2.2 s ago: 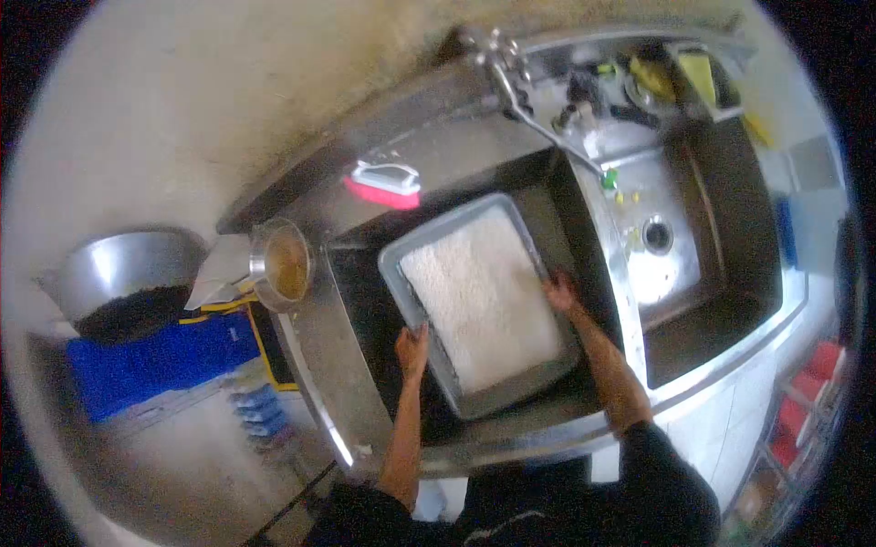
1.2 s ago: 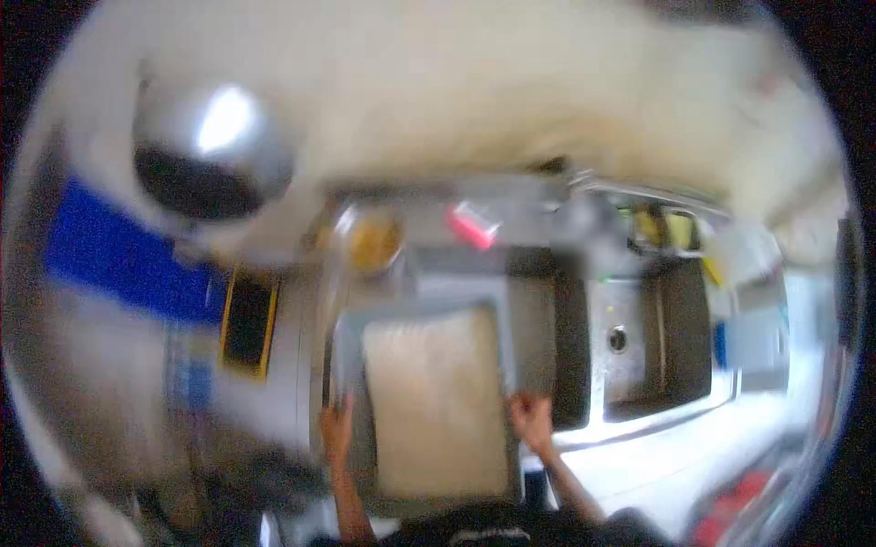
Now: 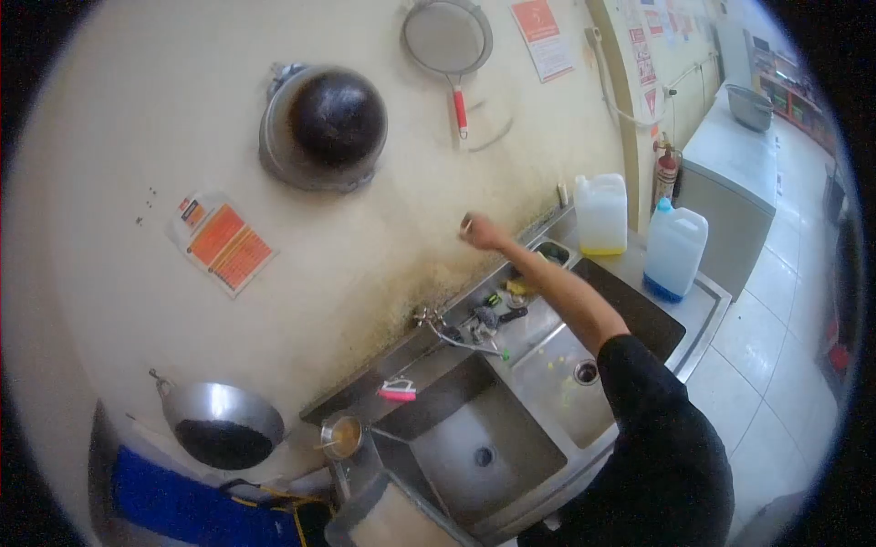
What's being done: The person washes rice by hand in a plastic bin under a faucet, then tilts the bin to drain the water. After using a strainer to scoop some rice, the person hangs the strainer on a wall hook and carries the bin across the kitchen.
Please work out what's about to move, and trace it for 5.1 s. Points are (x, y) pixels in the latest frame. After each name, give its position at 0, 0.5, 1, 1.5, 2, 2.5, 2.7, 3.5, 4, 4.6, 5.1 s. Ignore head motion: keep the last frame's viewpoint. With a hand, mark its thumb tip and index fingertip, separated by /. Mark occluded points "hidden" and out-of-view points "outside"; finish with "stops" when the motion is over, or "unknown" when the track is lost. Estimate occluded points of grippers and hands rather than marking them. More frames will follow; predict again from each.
gray plastic bin of rice: (390, 522) (388, 517) (387, 512) (415, 546) outside (412, 546) outside (418, 523) (476, 478) stops
mesh strainer with red handle: (446, 38) (446, 38) (501, 26) (413, 429) (486, 451) (438, 441) (445, 435) (436, 446) (430, 453) stops

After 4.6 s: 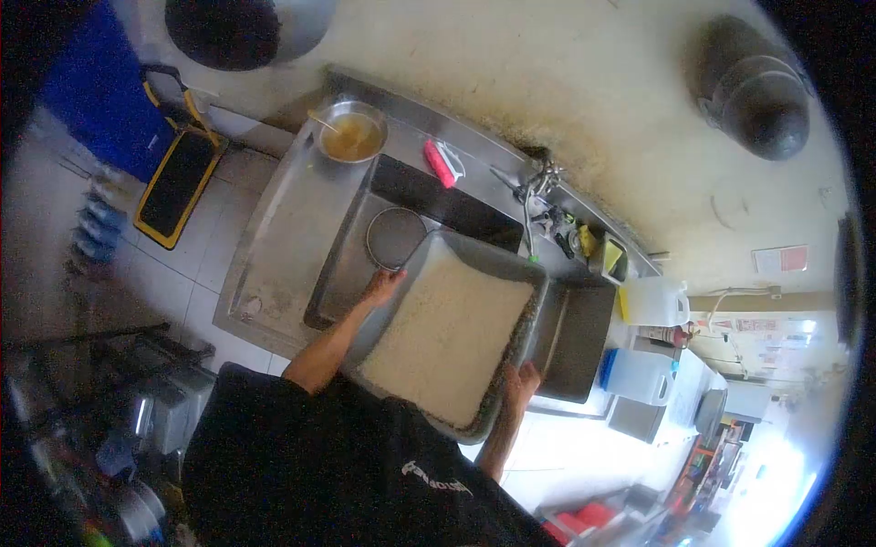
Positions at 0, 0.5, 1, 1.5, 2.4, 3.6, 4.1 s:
gray plastic bin of rice: (446, 336) (442, 332) (439, 329) (435, 327) (434, 325) stops
left hand: (407, 268)/(399, 267) (397, 266)/(384, 280) (395, 266)/(384, 280) (393, 265)/(384, 272) (391, 264)/(381, 273) (388, 265)/(379, 272) (385, 279)/(380, 270)
right hand: (510, 361)/(512, 360) (504, 354)/(507, 349) (505, 354)/(509, 346) (499, 347)/(503, 344) (501, 346)/(503, 340) (499, 334)/(503, 330) (498, 324)/(502, 327)

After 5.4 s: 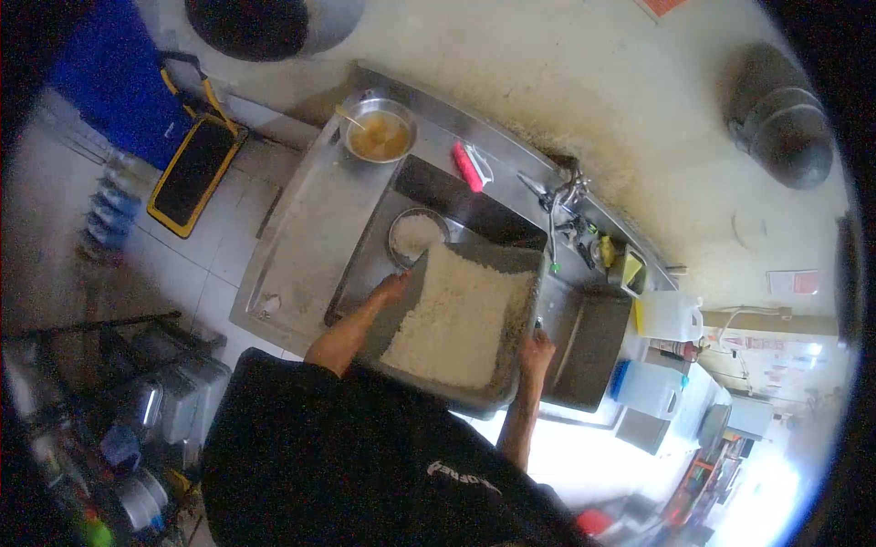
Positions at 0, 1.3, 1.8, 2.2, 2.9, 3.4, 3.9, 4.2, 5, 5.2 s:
gray plastic bin of rice: (457, 325) (454, 321) (454, 316) (454, 315) (357, 302) (331, 305) stops
left hand: (410, 271)/(400, 277) (409, 285)/(407, 274) (413, 277)/(410, 264) (418, 260)/(405, 270) (283, 252)/(280, 263) (301, 189)/(281, 179) (330, 255)/(340, 255) (350, 248)/(361, 210) (256, 390)/(253, 391) (260, 403)/(259, 406)
right hand: (524, 329)/(526, 333) (524, 319)/(526, 326) (522, 313)/(524, 321) (521, 333)/(526, 338) (431, 364)/(438, 365) (391, 360)/(399, 342) (392, 363)/(405, 341) (414, 362)/(419, 348) (402, 274)/(413, 274) (413, 271)/(420, 275)

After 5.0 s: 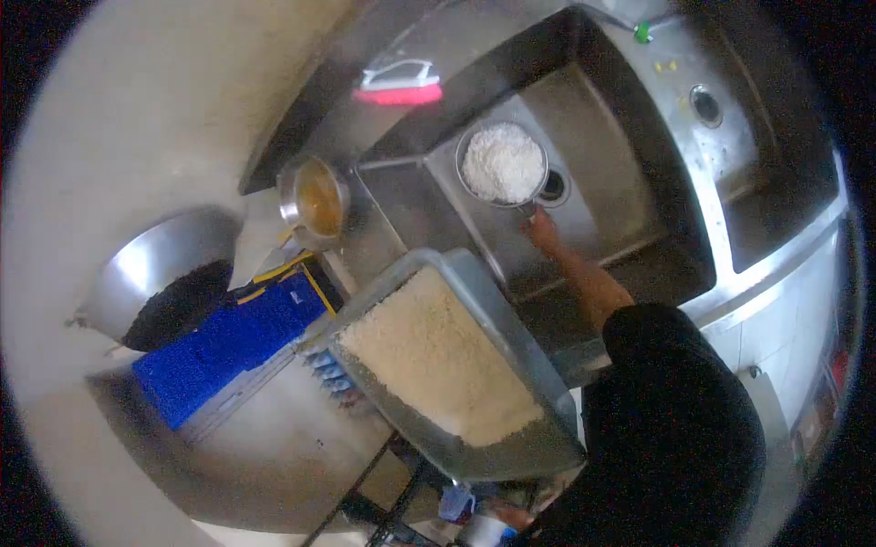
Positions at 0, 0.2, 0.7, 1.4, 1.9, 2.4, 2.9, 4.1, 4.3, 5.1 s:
mesh strainer with red handle: (502, 164) (504, 160) (506, 156) (416, 414) (412, 434) (417, 445) (409, 445) hidden hidden hidden
left hand: (474, 459)/(479, 451) (491, 455)/(498, 450) (516, 434)/(523, 427) (460, 464)/(462, 456) (439, 538)/(384, 536) outside outside unknown
right hand: (520, 219)/(532, 203) (525, 204)/(537, 197) (579, 207)/(588, 191) (489, 454)/(485, 463) (469, 487)/(454, 492) (471, 498)/(457, 500) (486, 489)/(472, 494) unknown

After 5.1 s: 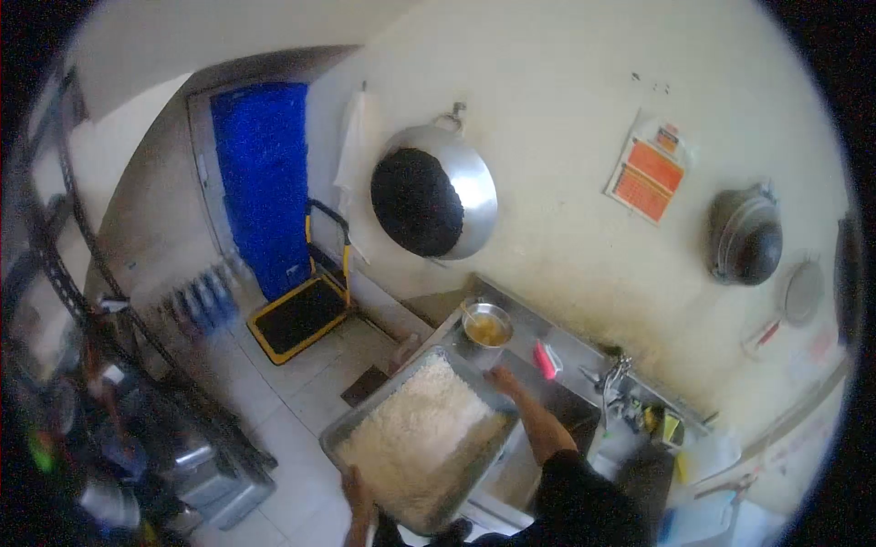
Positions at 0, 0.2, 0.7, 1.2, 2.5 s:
gray plastic bin of rice: (422, 440) (419, 459) outside outside hidden
left hand: (368, 473)/(355, 462) (336, 452)/(323, 434) (502, 466)/(482, 469) outside unknown
right hand: (483, 372)/(489, 375) (506, 419)/(507, 418) outside unknown

